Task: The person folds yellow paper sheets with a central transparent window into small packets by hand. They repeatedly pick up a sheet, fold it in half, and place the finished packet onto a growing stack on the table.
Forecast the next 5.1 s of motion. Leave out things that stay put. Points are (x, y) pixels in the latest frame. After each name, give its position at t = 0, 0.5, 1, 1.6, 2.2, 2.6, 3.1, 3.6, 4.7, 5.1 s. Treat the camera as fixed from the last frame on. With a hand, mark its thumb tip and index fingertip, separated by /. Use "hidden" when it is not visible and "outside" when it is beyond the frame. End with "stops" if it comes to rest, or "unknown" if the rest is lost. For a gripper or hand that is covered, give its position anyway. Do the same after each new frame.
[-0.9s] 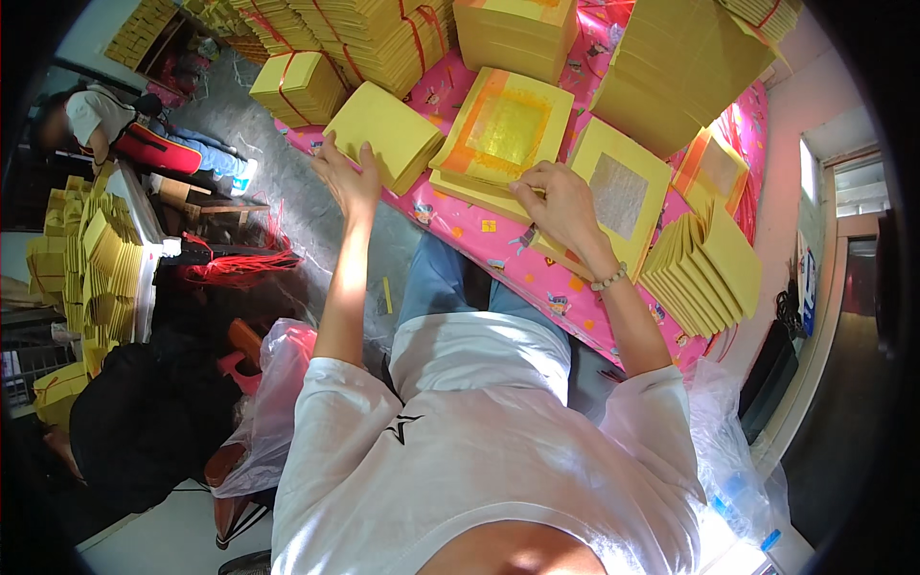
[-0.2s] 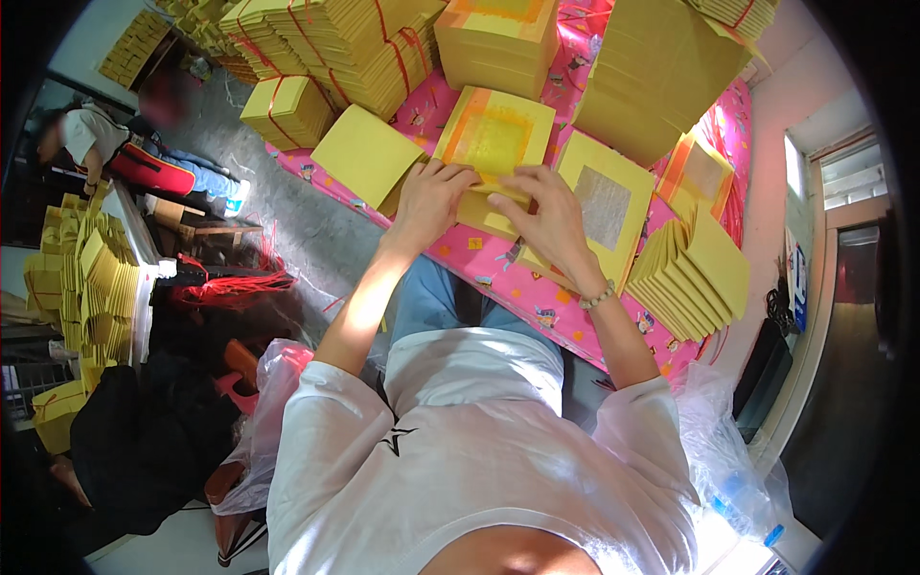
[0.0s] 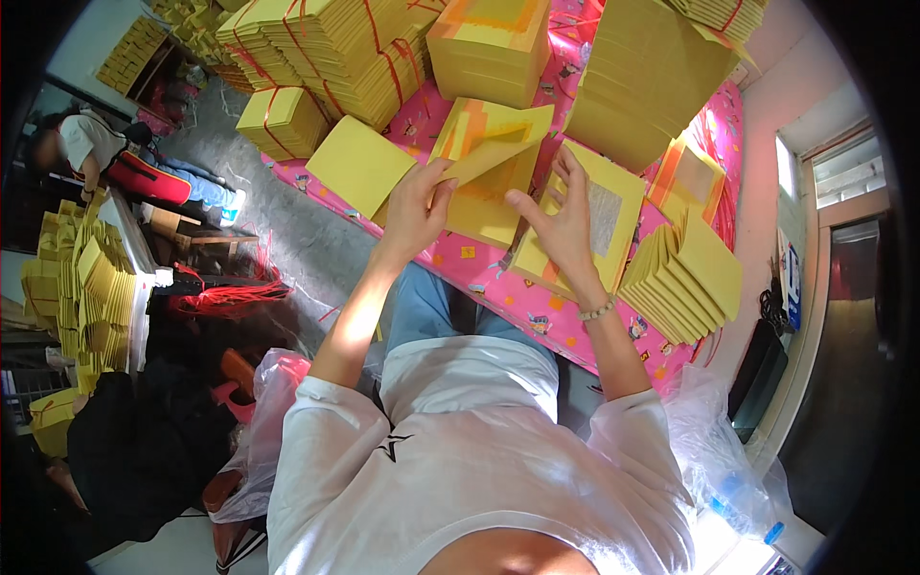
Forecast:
yellow paper sheets with gold foil window: (492, 161) (512, 188) (511, 201) (492, 189) (508, 182) (506, 181) (511, 181) (519, 203) (486, 232) (481, 226)
left hand: (450, 187)/(454, 168) (465, 196)/(451, 166) (487, 208)/(482, 166) (473, 191)/(468, 163) (488, 162)/(491, 145) (490, 159)/(495, 147) (492, 156)/(491, 145) (488, 183)/(479, 148) (463, 208)/(468, 186) (459, 202)/(461, 176)
right hand: (509, 193)/(564, 151) (502, 226)/(509, 182) (515, 215)/(519, 184) (499, 211)/(515, 171) (518, 176)/(515, 164) (521, 171)/(510, 169) (521, 177)/(515, 170) (540, 189)/(534, 172) (507, 229)/(503, 225) (503, 235)/(496, 233)

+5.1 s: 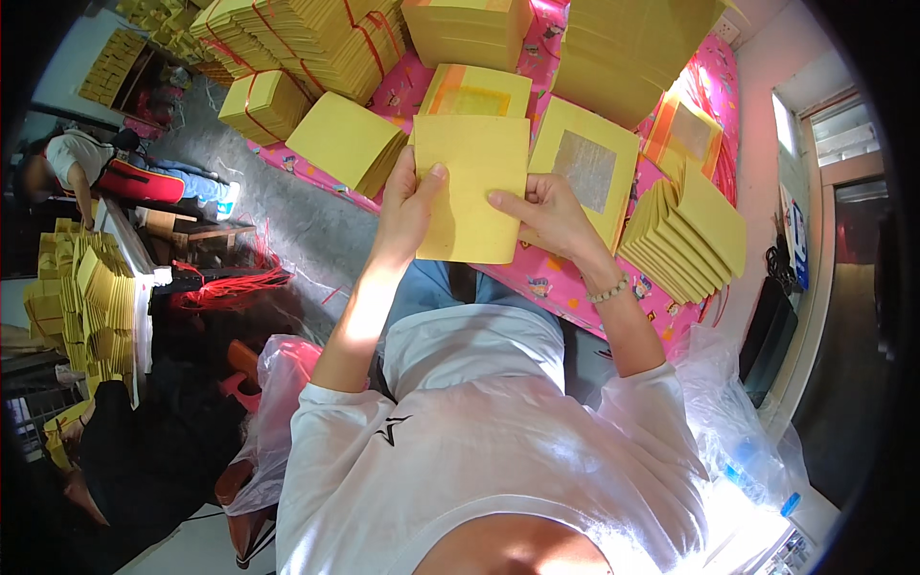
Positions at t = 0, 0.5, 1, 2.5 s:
yellow paper sheets with gold foil window: (469, 188) (451, 177) (438, 185) (348, 138)
left hand: (444, 165)/(445, 139) (425, 163)/(427, 140) (410, 174)/(407, 151) (324, 145)/(327, 143)
right hand: (492, 195)/(486, 195) (489, 217)/(490, 221) (492, 200)/(493, 211) (487, 204)/(488, 165)

